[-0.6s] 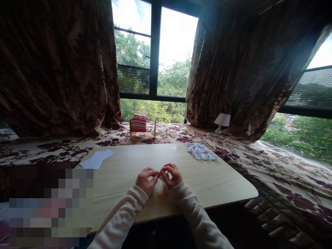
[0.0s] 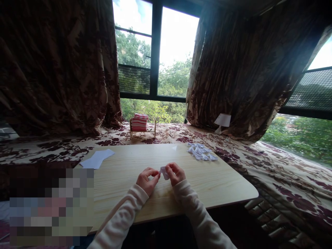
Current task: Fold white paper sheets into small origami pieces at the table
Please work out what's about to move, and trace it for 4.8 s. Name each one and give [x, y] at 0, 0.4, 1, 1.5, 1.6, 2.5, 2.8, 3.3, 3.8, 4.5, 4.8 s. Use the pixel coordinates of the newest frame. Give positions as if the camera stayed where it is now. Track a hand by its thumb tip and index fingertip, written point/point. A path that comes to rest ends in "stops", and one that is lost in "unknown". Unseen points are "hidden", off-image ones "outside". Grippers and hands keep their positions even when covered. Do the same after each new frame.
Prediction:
small white origami piece: [164, 173] [164, 174] [161, 175] [161, 177] [160, 176] [159, 177] [159, 176] [159, 173] [159, 173] [160, 174] [159, 178]
right hand: [167, 167]/[166, 169] [166, 167]/[165, 170] [165, 170]/[164, 171] [164, 172]/[164, 175] [164, 171]/[164, 173] [165, 170]/[163, 173] [165, 171]/[163, 172] [164, 172]/[163, 172] stops

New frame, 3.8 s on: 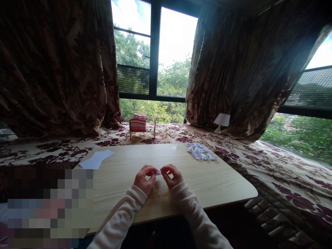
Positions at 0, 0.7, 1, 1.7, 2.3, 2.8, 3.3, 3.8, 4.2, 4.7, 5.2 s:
small white origami piece: [158, 173] [159, 174] [158, 178] [157, 178] [151, 170] [153, 171] [167, 165] [224, 167] [219, 165] [219, 163] [219, 161]
left hand: [156, 174]/[159, 173] [159, 171]/[159, 171] [159, 172]/[160, 176] [158, 171]/[160, 173] [151, 165]/[150, 165] [152, 165]/[152, 164] [151, 165]/[153, 165] [155, 167]/[155, 166] stops
right hand: [163, 172]/[161, 172] [163, 170]/[162, 171] [162, 172]/[162, 175] [163, 170]/[163, 177] [162, 171]/[160, 174] [158, 175]/[159, 179] [173, 167]/[172, 172] [227, 163]/[228, 164] [226, 154]/[225, 152] [223, 167]/[220, 167] [221, 162]/[220, 163]

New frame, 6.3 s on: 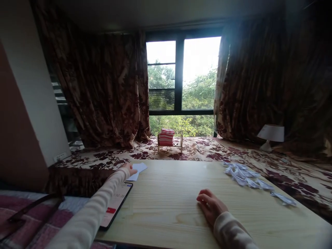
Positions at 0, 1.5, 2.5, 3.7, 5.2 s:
white paper sheet: [133, 172] hidden [196, 206] stops
right hand: [201, 202]/[198, 203] [200, 195]/[196, 194] [196, 196]/[194, 196] [198, 191]/[196, 196] [197, 197]/[192, 193]

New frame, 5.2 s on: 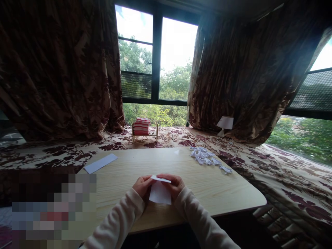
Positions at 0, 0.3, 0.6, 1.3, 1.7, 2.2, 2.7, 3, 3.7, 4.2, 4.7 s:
white paper sheet: [160, 190] [160, 189] [160, 190] [157, 179] [157, 179] [160, 176] [161, 179] [160, 182] [164, 188] [164, 189] [161, 185]
right hand: [161, 181]/[158, 179] [160, 184]/[158, 185] [160, 185]/[159, 186] [167, 172]/[166, 168] [164, 179]/[164, 172] [164, 177]/[162, 175] [165, 178]/[165, 172] [164, 179]/[162, 172] [165, 176]/[165, 179] stops

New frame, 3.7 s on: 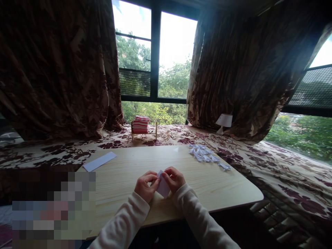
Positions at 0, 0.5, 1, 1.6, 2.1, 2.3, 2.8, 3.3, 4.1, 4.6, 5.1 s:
white paper sheet: [163, 185] [163, 186] [160, 182] [160, 182] [160, 182] [160, 182] [160, 182] [159, 182] [162, 187] [162, 188] [168, 179]
left hand: [161, 179]/[162, 182] [161, 179]/[160, 180] [157, 175]/[154, 177] [157, 175]/[153, 179] [157, 175]/[153, 179] [157, 175]/[153, 179] [156, 176]/[153, 180] [157, 175]/[157, 178] [159, 177]/[162, 180] [161, 179]/[162, 184] [161, 180]/[160, 189]
right hand: [163, 173]/[164, 177] [163, 175]/[164, 178] [163, 175]/[164, 176] [164, 174]/[164, 176] [164, 174]/[164, 176] [164, 174]/[164, 176] [163, 175]/[162, 172] [164, 175]/[163, 176] [162, 175]/[159, 176] [162, 175]/[161, 179] [173, 165]/[171, 168]

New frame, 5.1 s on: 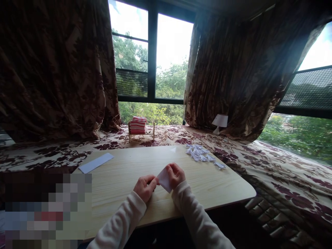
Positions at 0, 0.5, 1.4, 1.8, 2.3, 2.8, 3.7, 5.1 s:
white paper sheet: [164, 179] [161, 185] [154, 169] [137, 162] [156, 165] [155, 166] [152, 168] [155, 182]
left hand: [158, 180]/[157, 189] [158, 182]/[154, 192] [147, 172]/[148, 180] [134, 168]/[135, 176] [155, 174]/[155, 178] [156, 178]/[153, 188] [156, 177]/[159, 182] [153, 177]/[156, 183]
right hand: [169, 165]/[168, 168] [159, 172]/[160, 177] [151, 175]/[152, 180] [162, 168]/[162, 172] [158, 170]/[159, 175] [157, 173]/[159, 175] [157, 169]/[157, 174] [158, 178]/[154, 179]

